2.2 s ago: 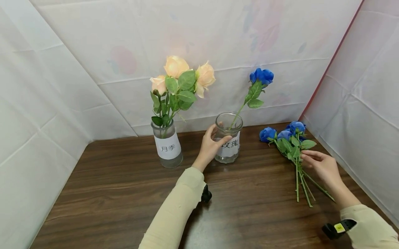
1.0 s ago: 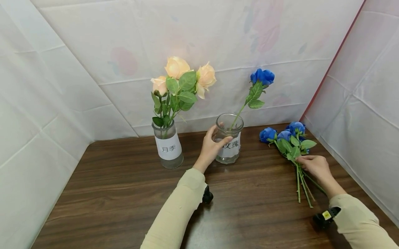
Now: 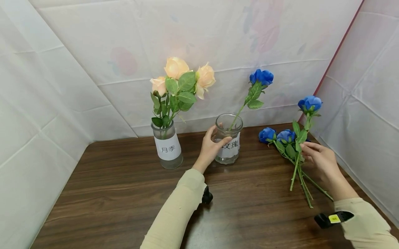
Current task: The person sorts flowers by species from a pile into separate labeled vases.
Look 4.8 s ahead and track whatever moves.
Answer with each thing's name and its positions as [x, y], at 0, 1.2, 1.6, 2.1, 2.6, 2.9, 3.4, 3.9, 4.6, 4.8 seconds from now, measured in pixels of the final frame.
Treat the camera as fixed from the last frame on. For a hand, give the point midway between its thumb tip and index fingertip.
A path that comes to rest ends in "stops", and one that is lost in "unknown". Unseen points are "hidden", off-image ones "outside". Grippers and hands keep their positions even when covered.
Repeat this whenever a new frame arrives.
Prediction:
blue rose with leafy stem: [305, 129] [322, 90] [314, 77] [288, 75] [262, 93] [261, 98] [251, 108] stops
right hand: [295, 144] [289, 113] [278, 97] [259, 100] [242, 114] [238, 118] [241, 120] [258, 133] [295, 155] [298, 162]

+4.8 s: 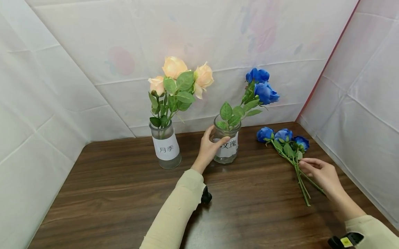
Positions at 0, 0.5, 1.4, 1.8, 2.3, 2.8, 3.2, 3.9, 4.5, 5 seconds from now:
dark blue rose with thin stem: [299, 154] [298, 155] [307, 152] [310, 134] [305, 105] [295, 83] [280, 88] [269, 101] [266, 107] [268, 108]
right hand: [296, 161] [296, 169] [302, 163] [301, 150] [283, 126] [266, 104] [250, 106] [240, 117] [238, 120] [240, 122]

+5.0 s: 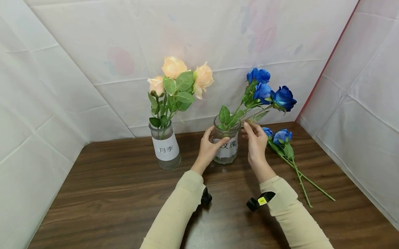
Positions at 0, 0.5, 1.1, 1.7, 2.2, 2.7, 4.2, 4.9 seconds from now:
blue rose with leafy stem: [290, 153] [290, 153] [290, 153] [290, 153] [288, 152] [297, 148] [321, 114] [282, 114]
right hand: [240, 122] [255, 130] [287, 146] [293, 156] [290, 161] [298, 156] [295, 117] [260, 117]

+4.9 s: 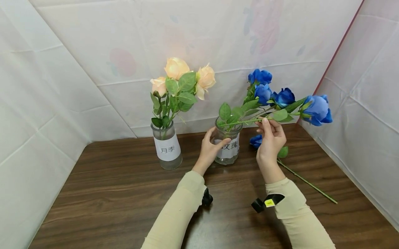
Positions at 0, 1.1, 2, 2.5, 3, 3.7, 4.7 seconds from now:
blue rose with leafy stem: [286, 116] [261, 111] [260, 122] stops
blue rose with leafy stem: [279, 156] [279, 156] [279, 156] [279, 156] [276, 157] [291, 150] [334, 150]
right hand: [262, 119] [242, 122] [274, 149] [287, 163] [285, 170] [299, 166] [300, 147]

